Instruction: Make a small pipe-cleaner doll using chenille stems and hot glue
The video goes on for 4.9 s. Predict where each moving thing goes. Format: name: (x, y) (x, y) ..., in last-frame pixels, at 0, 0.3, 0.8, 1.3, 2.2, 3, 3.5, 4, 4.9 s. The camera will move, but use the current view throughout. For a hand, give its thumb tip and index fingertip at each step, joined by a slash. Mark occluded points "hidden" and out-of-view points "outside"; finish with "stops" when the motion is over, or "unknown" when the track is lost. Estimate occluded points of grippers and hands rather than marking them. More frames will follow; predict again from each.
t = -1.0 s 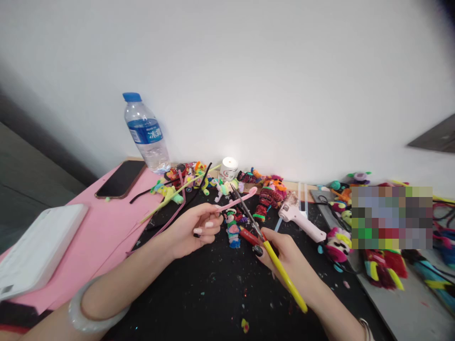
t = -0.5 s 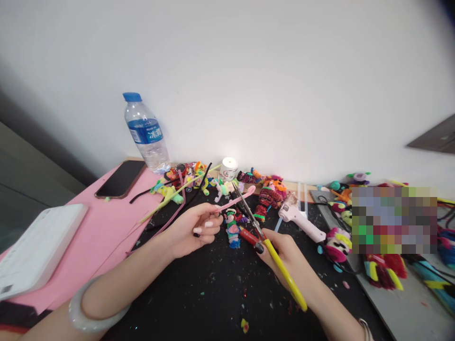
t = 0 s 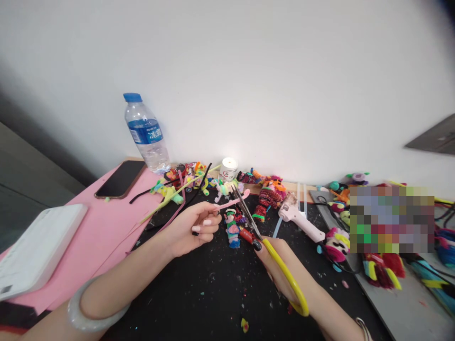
scissors with yellow and red handles: (264, 242) (264, 243) (259, 262) (258, 257) (228, 275) (230, 283) stops
short pink pipe-cleaner stem: (225, 206) (221, 199) (222, 201) (227, 212) (210, 192) (217, 216) (231, 221) (236, 232) (238, 241)
small bent pink pipe-cleaner piece: (246, 193) (245, 198) (243, 206) (243, 206) (243, 206) (243, 207) (236, 223) (241, 235) (241, 248)
left hand: (219, 208)/(213, 214) (217, 203)/(211, 212) (217, 200)/(209, 213) (224, 207)/(216, 220) (207, 190)/(200, 200) (218, 216)/(224, 212) (233, 220)/(234, 221) (239, 228)/(233, 242) (241, 234)/(235, 250)
right hand: (252, 241)/(266, 265) (252, 241)/(266, 265) (247, 270)/(248, 267) (242, 267)/(246, 265) (234, 276)/(242, 274) (249, 203)/(247, 209) (247, 220)/(239, 219) (249, 232)/(246, 240) (242, 249)/(241, 252)

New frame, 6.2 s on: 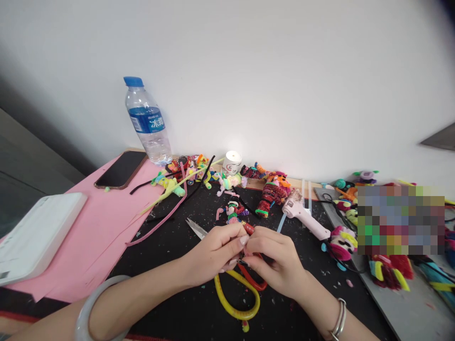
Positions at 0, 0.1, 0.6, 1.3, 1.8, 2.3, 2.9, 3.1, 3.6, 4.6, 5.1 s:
multicolored pipe-cleaner doll: (232, 213) (232, 213) (232, 213) (232, 213) (232, 213) (232, 213) (232, 213) (232, 213) (232, 213) (242, 222) (238, 219)
short pink pipe-cleaner stem: hidden hidden hidden (241, 237) (241, 238) (241, 236) (223, 197) (221, 196) (220, 205) (220, 216) hidden
small bent pink pipe-cleaner piece: hidden hidden hidden (246, 244) (248, 241) (245, 244) (262, 212) (259, 211) (258, 215) (260, 212) (257, 215)
left hand: (249, 236)/(239, 252) (249, 236)/(239, 252) (250, 238)/(239, 253) (244, 228)/(242, 245) (246, 232)/(238, 247) (244, 226)/(243, 245) (222, 203)/(218, 214) (219, 203)/(218, 207) (220, 198)/(216, 214) (238, 204)/(240, 191) (235, 204)/(239, 199)
right hand: (245, 257)/(246, 263) (245, 257)/(247, 264) (244, 259)/(249, 268) (239, 266)/(245, 249) (252, 237)/(252, 251) (251, 234)/(249, 246) (270, 214)/(264, 213) (268, 212)/(261, 210) (262, 216)/(254, 211) (263, 213)/(258, 212) (260, 216)/(256, 217)

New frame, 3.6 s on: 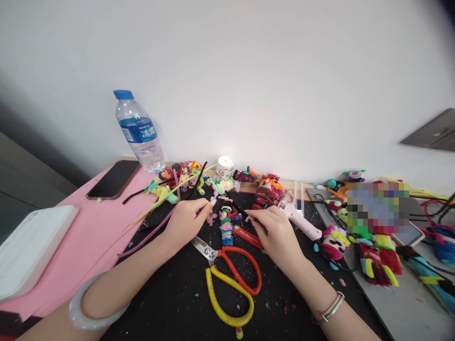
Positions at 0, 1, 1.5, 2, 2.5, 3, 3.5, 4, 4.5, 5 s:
multicolored pipe-cleaner doll: (226, 227) (227, 229) (221, 228) (229, 247) (226, 242) (224, 230) (223, 231) (226, 237) stops
pink hot glue gun: (296, 217) (296, 217) (296, 217) (296, 217) (296, 217) (291, 212) (314, 196) (281, 226) (277, 228) (276, 228)
short pink pipe-cleaner stem: (212, 210) (212, 222) hidden hidden hidden hidden hidden hidden hidden hidden
left hand: (212, 204)/(209, 220) (229, 209)/(231, 196) (225, 210)/(230, 204) (235, 239)/(243, 227) (232, 233)/(240, 219) (227, 217)/(230, 210) (225, 212)/(225, 207) (228, 217)/(224, 212) (231, 221)/(226, 215) (231, 221)/(226, 216)
right hand: (253, 219)/(246, 215) (255, 216)/(250, 216) (251, 219)/(248, 220) (249, 224)/(245, 223) (259, 220)/(252, 210) (293, 220)/(300, 209) (305, 206)/(308, 199) (271, 236)/(271, 224) (268, 238)/(265, 230) (268, 236)/(264, 228)

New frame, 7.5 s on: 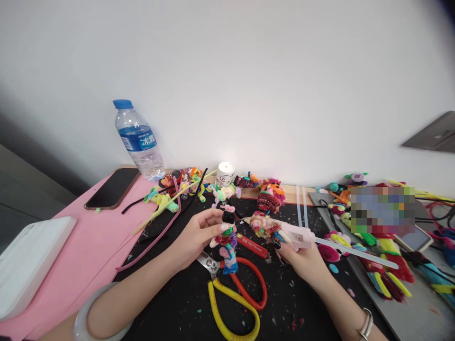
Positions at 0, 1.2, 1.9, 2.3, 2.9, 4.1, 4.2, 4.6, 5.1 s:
multicolored pipe-cleaner doll: (227, 242) (224, 263) (229, 270) (230, 271) (230, 273) (236, 266) stops
pink hot glue gun: (286, 232) (298, 218) stops
small bent pink pipe-cleaner piece: hidden (242, 244) (246, 256) (249, 250) (246, 258) (252, 246) stops
left hand: (229, 225)/(226, 218) (223, 236)/(232, 231) (232, 241)/(241, 238) unknown
right hand: (275, 241)/(270, 238) (267, 248)/(261, 234) (254, 263)/(245, 254) (258, 256)/(251, 255) (248, 256)/(247, 259) (258, 250)/(258, 257) (259, 248)/(258, 255) (259, 246)/(258, 258) (261, 248)/(260, 259)

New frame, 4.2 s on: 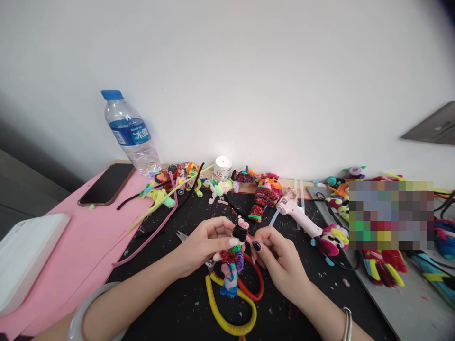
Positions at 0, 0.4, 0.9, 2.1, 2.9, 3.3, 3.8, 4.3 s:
small bent pink pipe-cleaner piece: (249, 241) (249, 239) (250, 240) (250, 240) (259, 240) stops
left hand: (240, 241)/(239, 234) (241, 241)/(240, 233) (240, 241)/(240, 235) (243, 244)/(234, 242) stops

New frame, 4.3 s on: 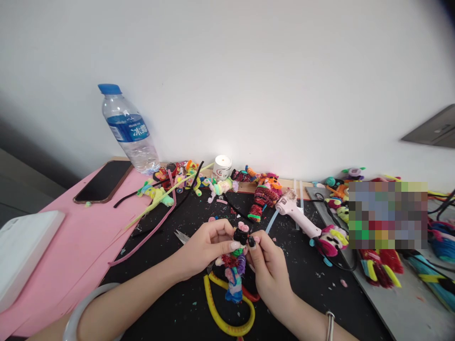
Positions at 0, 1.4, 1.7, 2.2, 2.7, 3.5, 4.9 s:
multicolored pipe-cleaner doll: (236, 263) (238, 264) (238, 265) (234, 254) (224, 241) (214, 235) (225, 227)
pink hot glue gun: (295, 213) (295, 213) (295, 213) (295, 213) (295, 213) (314, 195) (274, 241)
small bent pink pipe-cleaner piece: (255, 240) hidden hidden (249, 229) (234, 211) (230, 212) (234, 202)
left hand: (244, 243)/(234, 243) (243, 244)/(234, 244) (243, 245)/(233, 245) (238, 235)/(234, 228) (227, 219)/(227, 209) (218, 208)/(218, 210) (229, 229)/(215, 217)
right hand: (251, 241)/(250, 255) (250, 238)/(251, 257) (251, 239)/(252, 258) (273, 232)/(267, 249) (290, 217)/(291, 213) (305, 209)/(313, 196) (264, 244)/(264, 241)

